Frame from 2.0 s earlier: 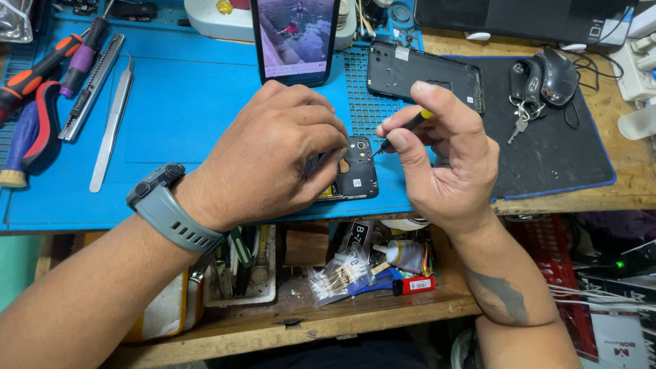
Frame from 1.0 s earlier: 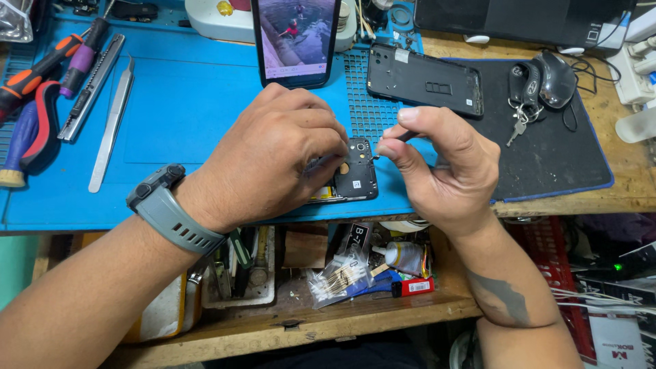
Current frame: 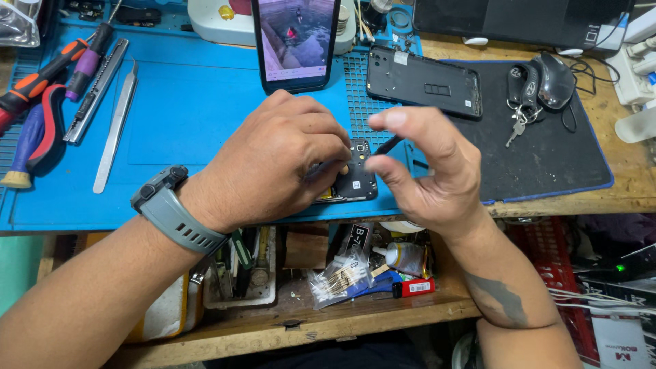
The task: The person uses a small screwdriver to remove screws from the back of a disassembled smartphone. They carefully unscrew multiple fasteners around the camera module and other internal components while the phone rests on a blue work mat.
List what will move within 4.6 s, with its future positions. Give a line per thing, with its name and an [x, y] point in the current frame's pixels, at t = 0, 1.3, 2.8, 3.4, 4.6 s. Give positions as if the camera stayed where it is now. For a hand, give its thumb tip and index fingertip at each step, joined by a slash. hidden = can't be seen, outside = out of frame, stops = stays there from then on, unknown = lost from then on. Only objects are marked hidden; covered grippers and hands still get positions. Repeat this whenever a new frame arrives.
small black screwdriver with yellow cap: [391, 144] [401, 131] [403, 131] [401, 134] [400, 137]
right hand: [375, 161]/[399, 121] [392, 138]/[419, 84] [399, 137]/[425, 89] [390, 140]/[417, 90] [387, 143]/[415, 98]

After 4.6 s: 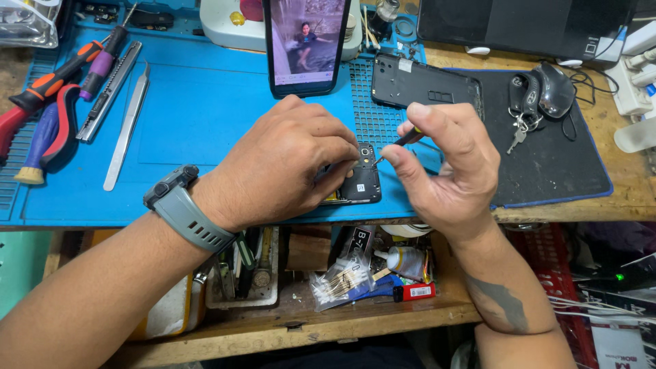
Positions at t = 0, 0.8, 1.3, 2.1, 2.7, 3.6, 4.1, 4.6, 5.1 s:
small black screwdriver with yellow cap: [403, 141] [402, 140] [403, 138] [404, 137] [423, 151] [529, 167] [495, 156] [394, 156] [382, 145]
left hand: [350, 174]/[348, 166] [351, 173]/[348, 165] [354, 174]/[344, 166] [352, 178]/[342, 166] [361, 176]/[358, 165] [418, 105]/[412, 106] [340, 165]/[337, 158] [339, 224]/[328, 190] [342, 221]/[329, 191]
right hand: [391, 148]/[419, 104] [386, 149]/[419, 98] [389, 149]/[418, 104] [393, 144]/[426, 95] [408, 164]/[457, 122] [513, 162]/[643, 182] [467, 153]/[585, 149] [378, 168]/[415, 126] [370, 154]/[402, 114]

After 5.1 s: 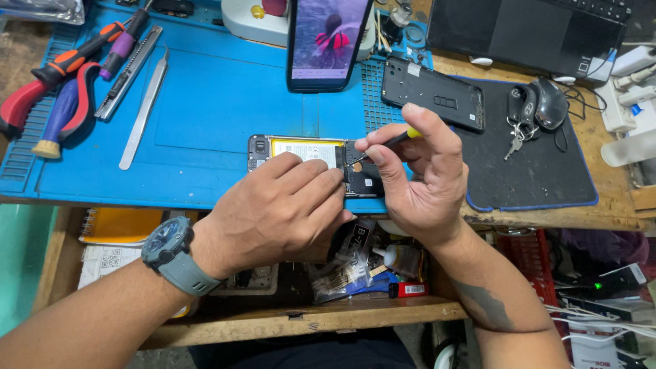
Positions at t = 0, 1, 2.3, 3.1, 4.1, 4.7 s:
small black screwdriver with yellow cap: [388, 145] [372, 140] [374, 141] [379, 144] [382, 142] [385, 136]
left hand: [346, 216]/[334, 187] [352, 233]/[350, 165] stops
right hand: [376, 153]/[410, 116] [364, 147]/[379, 106] [376, 143]/[389, 102] [362, 153]/[383, 112] [371, 161]/[397, 113] [373, 148]/[397, 102]

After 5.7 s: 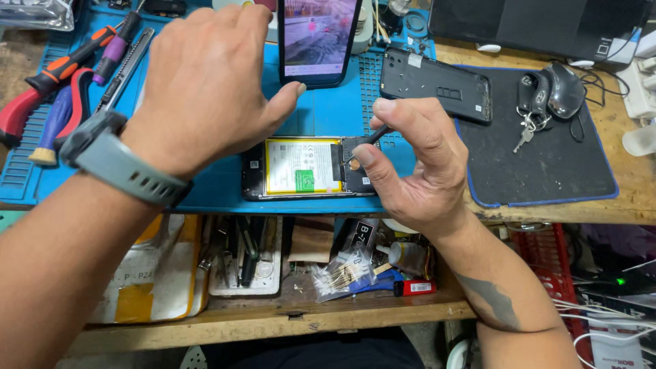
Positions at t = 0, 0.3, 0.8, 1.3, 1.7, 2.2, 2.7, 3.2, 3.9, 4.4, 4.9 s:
black smartphone with lit screen: [318, 31] [317, 30] [309, 14] [306, 2] outside outside [304, 3] [308, 14] [306, 20] [306, 21] [305, 30]
left hand: [295, 92]/[270, 8] outside/[307, 8] outside/[285, 1] outside outside outside outside outside outside/[279, 5] outside/[282, 5] outside/[167, 17]
right hand: [357, 152]/[380, 109] [352, 151]/[377, 105] [352, 151]/[373, 105] [354, 149]/[374, 101] [354, 153]/[372, 105] [350, 146]/[371, 95] [352, 151]/[369, 100] [353, 149]/[374, 104] [355, 147]/[381, 103] [366, 142]/[388, 91] [363, 150]/[388, 101]

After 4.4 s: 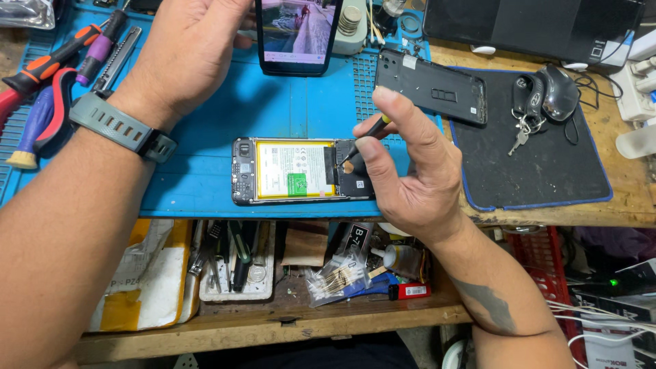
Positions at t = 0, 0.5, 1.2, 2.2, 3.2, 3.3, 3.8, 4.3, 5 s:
small black screwdriver with yellow cap: [368, 136] [370, 137] [371, 138] [370, 143] [391, 161] [385, 169] [374, 170] [375, 171] [365, 178]
left hand: outside/[275, 5] outside/[155, 16] [349, 244]/[344, 168] [352, 244]/[347, 159] [307, 179]/[318, 152] [294, 168]/[310, 153] [298, 157]/[308, 145] [291, 156]/[299, 146] [289, 149]/[304, 146]
right hand: [360, 144]/[382, 93] [356, 153]/[382, 103] [355, 150]/[384, 100] [354, 157]/[384, 107] [376, 173]/[412, 124] [369, 186]/[396, 140] [358, 182]/[385, 137] [356, 185]/[386, 140] [363, 202]/[366, 167]

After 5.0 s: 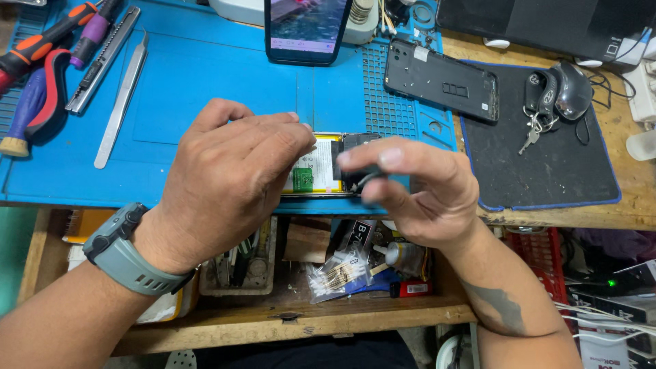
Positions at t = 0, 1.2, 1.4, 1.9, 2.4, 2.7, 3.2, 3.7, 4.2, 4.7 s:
small black screwdriver with yellow cap: [373, 174] [381, 161] [371, 179] [369, 177] [379, 168] [381, 174] [379, 172] [385, 167] stops
left hand: [294, 142]/[310, 139] [323, 168]/[291, 170] [327, 180]/[311, 171] [342, 201]/[346, 180] [350, 201]/[350, 183] [353, 197]/[351, 182] [354, 195]/[349, 184] stops
right hand: [370, 200]/[375, 163] [365, 176]/[390, 123] [351, 217]/[380, 171] [368, 199]/[387, 160] [370, 188]/[393, 132] [372, 198]/[399, 149] [372, 188]/[391, 138] [380, 184]/[404, 130] [381, 184]/[400, 128] [380, 187]/[407, 135]

